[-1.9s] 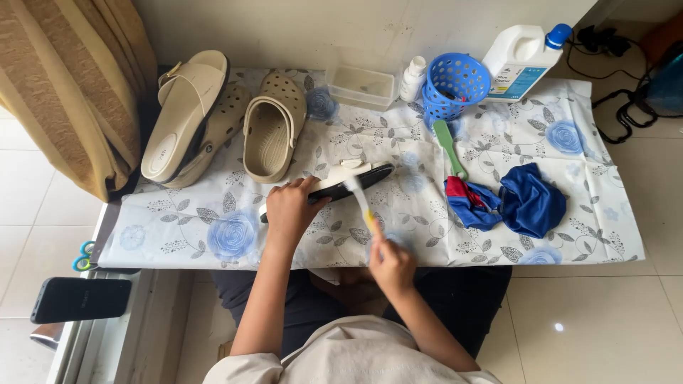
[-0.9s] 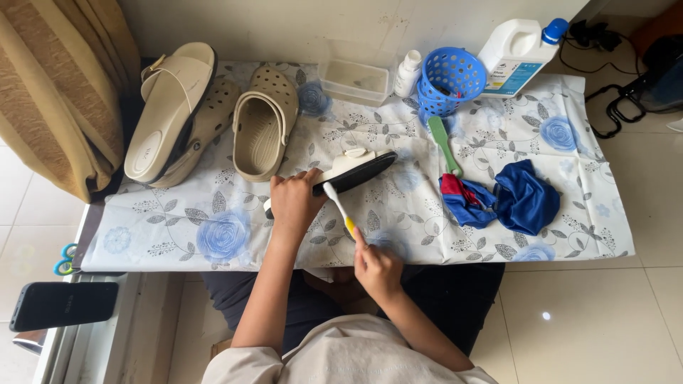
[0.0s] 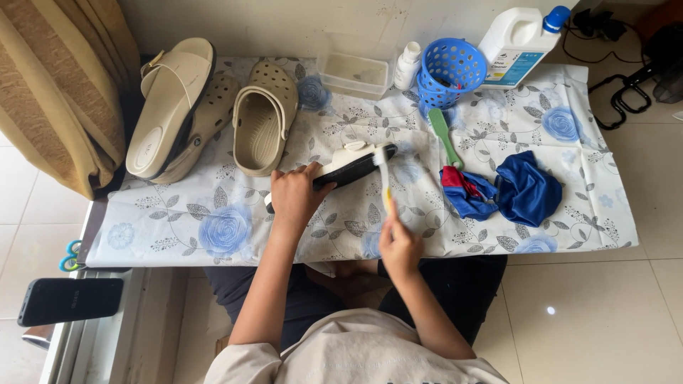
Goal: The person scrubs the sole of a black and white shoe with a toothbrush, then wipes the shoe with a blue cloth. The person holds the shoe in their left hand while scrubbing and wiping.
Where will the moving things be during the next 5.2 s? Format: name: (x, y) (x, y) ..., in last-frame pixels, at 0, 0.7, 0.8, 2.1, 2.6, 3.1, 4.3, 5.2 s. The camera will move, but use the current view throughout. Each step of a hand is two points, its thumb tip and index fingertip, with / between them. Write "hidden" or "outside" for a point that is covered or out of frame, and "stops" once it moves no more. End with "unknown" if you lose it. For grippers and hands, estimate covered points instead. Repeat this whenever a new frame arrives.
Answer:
white and yellow toothbrush: (386, 190) (373, 197) (364, 202) (365, 201) (397, 184) (382, 190) (402, 179) (392, 186)
right hand: (392, 219)/(392, 200) (383, 228)/(381, 211) (376, 231)/(372, 213) (378, 229)/(373, 213) (401, 215)/(399, 198) (391, 219)/(389, 202) (408, 211)/(409, 192) (400, 215)/(398, 197)

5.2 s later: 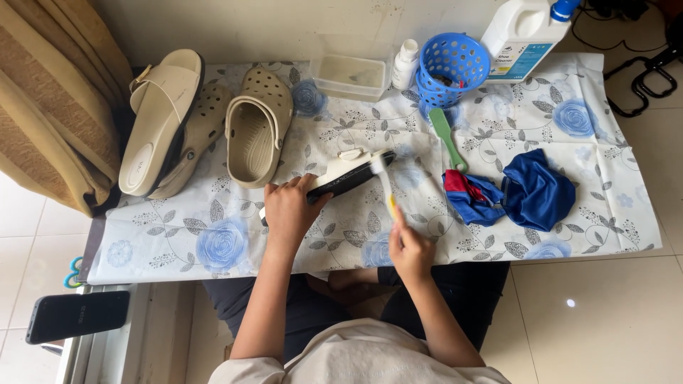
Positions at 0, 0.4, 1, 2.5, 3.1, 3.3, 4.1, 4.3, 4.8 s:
white and yellow toothbrush: (390, 197) (385, 200) (397, 193) (387, 200) (374, 207) (387, 200) (393, 197) (405, 189) (405, 190)
right hand: (399, 227)/(396, 209) (396, 229)/(392, 210) (404, 226)/(402, 205) (397, 228)/(392, 213) (393, 232)/(386, 218) (399, 228)/(395, 211) (402, 226)/(398, 209) (412, 220)/(411, 201) (413, 220)/(411, 202)

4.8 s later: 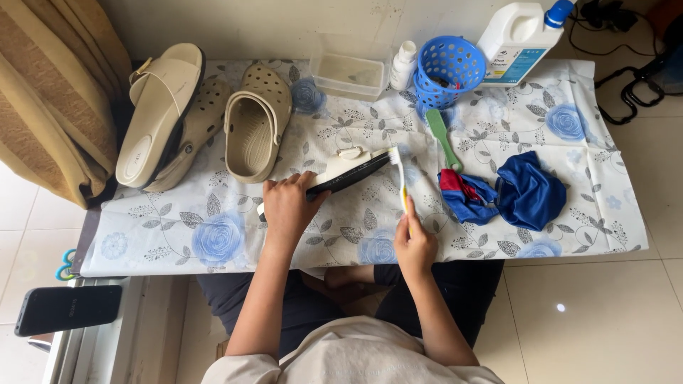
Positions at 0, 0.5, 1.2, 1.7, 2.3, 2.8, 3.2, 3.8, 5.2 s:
white and yellow toothbrush: (402, 187) (383, 199) (381, 197) (388, 193) (399, 187) (392, 191) (400, 187) (385, 195) (398, 186)
right hand: (409, 216)/(408, 199) (394, 225)/(390, 208) (389, 227)/(388, 209) (397, 225)/(393, 209) (406, 216)/(406, 198) (400, 221)/(399, 205) (405, 218)/(405, 201) (394, 226)/(390, 207) (402, 218)/(401, 201)

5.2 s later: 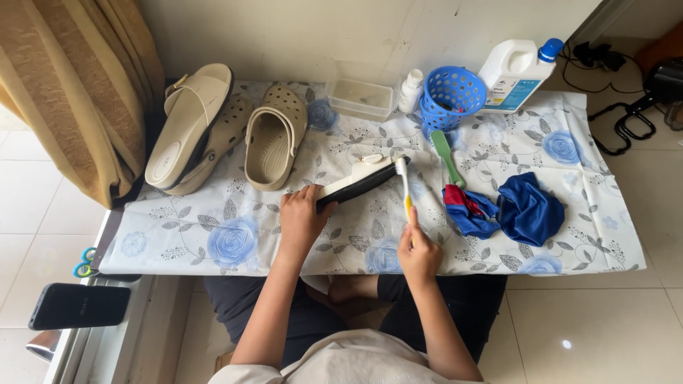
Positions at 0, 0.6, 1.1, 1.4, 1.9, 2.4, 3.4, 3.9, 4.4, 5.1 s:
black and white sandal: (346, 186) (346, 184) (347, 183) (348, 184) (347, 184) (357, 182) (357, 180) (363, 183) stops
white and yellow toothbrush: (407, 196) (396, 203) (380, 208) (407, 194) (363, 216) (409, 194) (412, 193) (417, 196) (405, 204) (426, 195)
left hand: (331, 207)/(320, 193) (331, 207)/(319, 192) (332, 206)/(321, 191) (331, 206)/(321, 190) (332, 206)/(320, 189) (343, 202)/(335, 185) (345, 203)/(336, 184) stops
right hand: (410, 227)/(410, 210) (402, 232)/(399, 214) (390, 236)/(385, 220) (409, 225)/(408, 208) (375, 243)/(369, 227) (411, 222)/(412, 205) (418, 222)/(415, 205) (421, 221)/(416, 221) (418, 227)/(413, 215) (431, 224)/(432, 206)

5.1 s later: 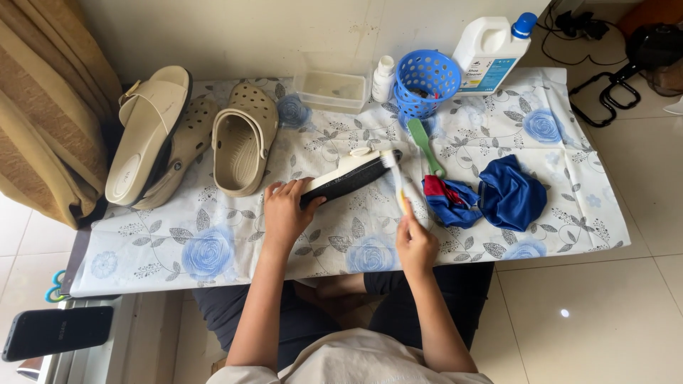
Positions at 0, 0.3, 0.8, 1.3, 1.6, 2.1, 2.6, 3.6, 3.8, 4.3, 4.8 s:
black and white sandal: (335, 179) (333, 180) (336, 180) (334, 179) (335, 178) (334, 179) (335, 180) (335, 180) (335, 180) (311, 193) (299, 195)
white and yellow toothbrush: (400, 190) (404, 189) (393, 191) (390, 191) (395, 189) (374, 203) (383, 199) (374, 204) (362, 210) (359, 206) (335, 223)
left hand: (321, 202)/(311, 182) (321, 202)/(310, 184) (320, 201)/(310, 184) (319, 202)/(308, 183) (319, 201)/(308, 184) (319, 201)/(308, 184) (318, 202)/(308, 184) (318, 203)/(308, 185) (318, 203)/(308, 185) (295, 219)/(284, 200) (287, 218)/(273, 199)
right hand: (408, 219)/(407, 200) (410, 219)/(410, 200) (403, 220)/(400, 204) (400, 223)/(398, 204) (403, 220)/(402, 202) (389, 225)/(383, 214) (389, 226)/(389, 209) (387, 228)/(383, 213) (379, 233)/(372, 218) (373, 232)/(367, 214) (352, 247)/(344, 232)

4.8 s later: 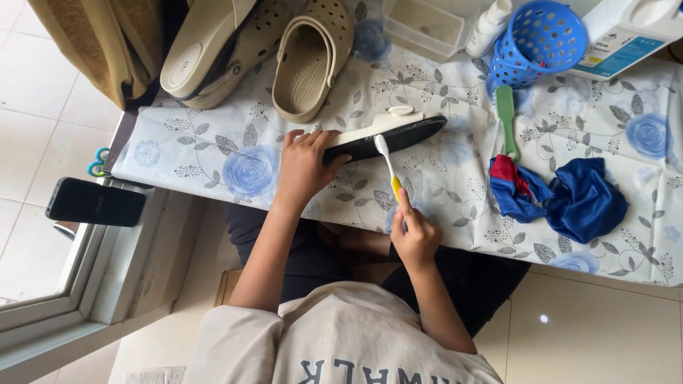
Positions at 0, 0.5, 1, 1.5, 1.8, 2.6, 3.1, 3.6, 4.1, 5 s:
black and white sandal: (365, 138) (365, 140) (396, 137) (399, 136) (400, 136) (423, 131) stops
white and yellow toothbrush: (394, 178) (435, 170) (426, 173) (480, 165) (481, 164) (412, 176) (445, 169) (422, 175) (484, 161) (477, 160)
left hand: (345, 159)/(337, 134) (345, 162)/(337, 138) (371, 156)/(367, 136) (376, 155)/(371, 134) (375, 156)/(371, 134) (391, 152)/(392, 128) (396, 152)/(394, 129) stops
right hand: (404, 208)/(402, 191) (436, 202)/(440, 183) (427, 206)/(430, 188) (470, 198)/(479, 180) (472, 196)/(479, 179) (421, 210)/(420, 192) (440, 202)/(436, 196) (428, 207)/(430, 190) (472, 196)/(479, 179) (468, 194)/(472, 178)

